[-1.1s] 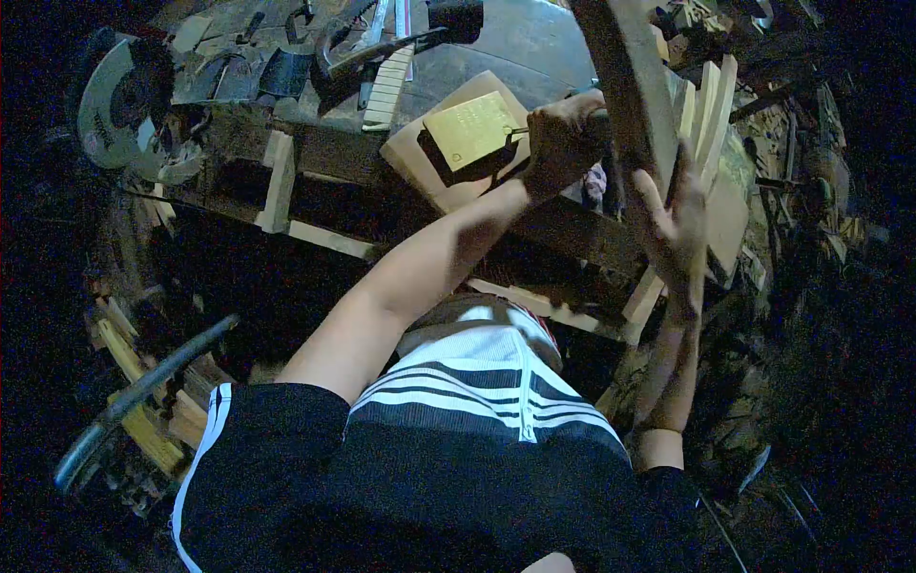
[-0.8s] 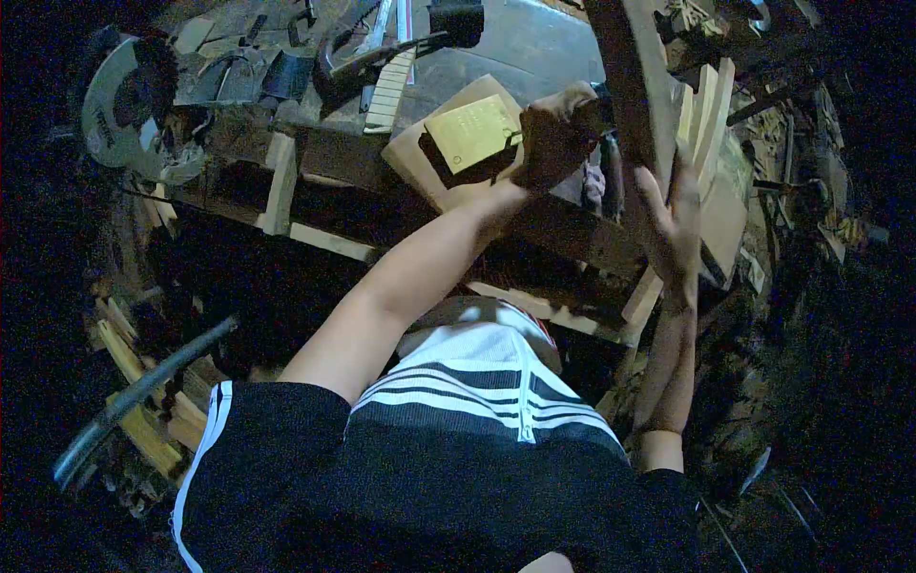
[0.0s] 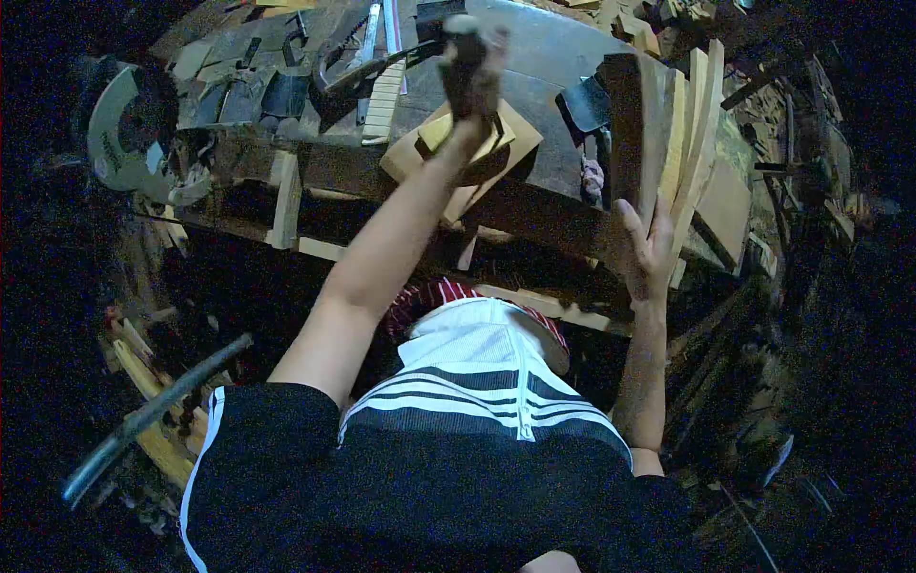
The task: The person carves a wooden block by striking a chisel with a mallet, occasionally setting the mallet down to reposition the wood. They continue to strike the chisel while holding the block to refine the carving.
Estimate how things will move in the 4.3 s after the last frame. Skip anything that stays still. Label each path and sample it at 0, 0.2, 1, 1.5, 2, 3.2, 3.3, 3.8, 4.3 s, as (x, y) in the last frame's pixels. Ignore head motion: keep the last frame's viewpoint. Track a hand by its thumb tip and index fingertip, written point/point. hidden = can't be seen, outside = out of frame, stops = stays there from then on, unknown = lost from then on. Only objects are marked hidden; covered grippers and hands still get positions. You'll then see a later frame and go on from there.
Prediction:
wooden-handled chisel: (469, 69) (450, 67) (483, 68) (526, 92) (564, 127) (448, 61) (459, 60) (462, 67) (463, 71)
thick wooden stick mallet: (633, 158) (640, 172) (629, 171) (625, 170) (727, 168) (644, 166) (643, 165) (635, 166) (624, 164)
left hand: (504, 35)/(497, 46) (448, 16)/(452, 37) (459, 40)/(478, 48) (564, 74)/(546, 63) (604, 116)/(594, 109) (450, 13)/(454, 46) (461, 13)/(464, 43) (470, 19)/(463, 48) (472, 45)/(465, 42)
right hand: (628, 200)/(637, 182) (627, 210)/(633, 200) (622, 202)/(624, 197) (616, 201)/(621, 196) (688, 201)/(693, 177) (629, 203)/(638, 189) (629, 200)/(638, 188) (623, 200)/(629, 197) (613, 199)/(622, 190)

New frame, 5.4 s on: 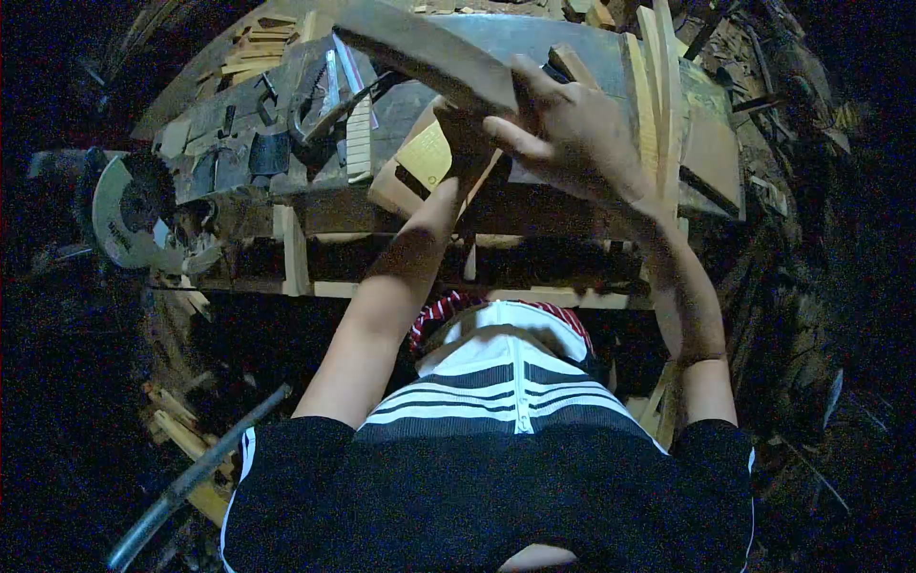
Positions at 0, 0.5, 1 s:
wooden-handled chisel: (465, 122) (382, 114) (414, 91)
thick wooden stick mallet: (461, 74) (572, 137) (575, 144)
left hand: (491, 89)/(479, 98) (347, 69)/(363, 90) (382, 57)/(411, 60)
right hand: (496, 124)/(518, 85) (572, 170)/(579, 158) (577, 174)/(580, 176)

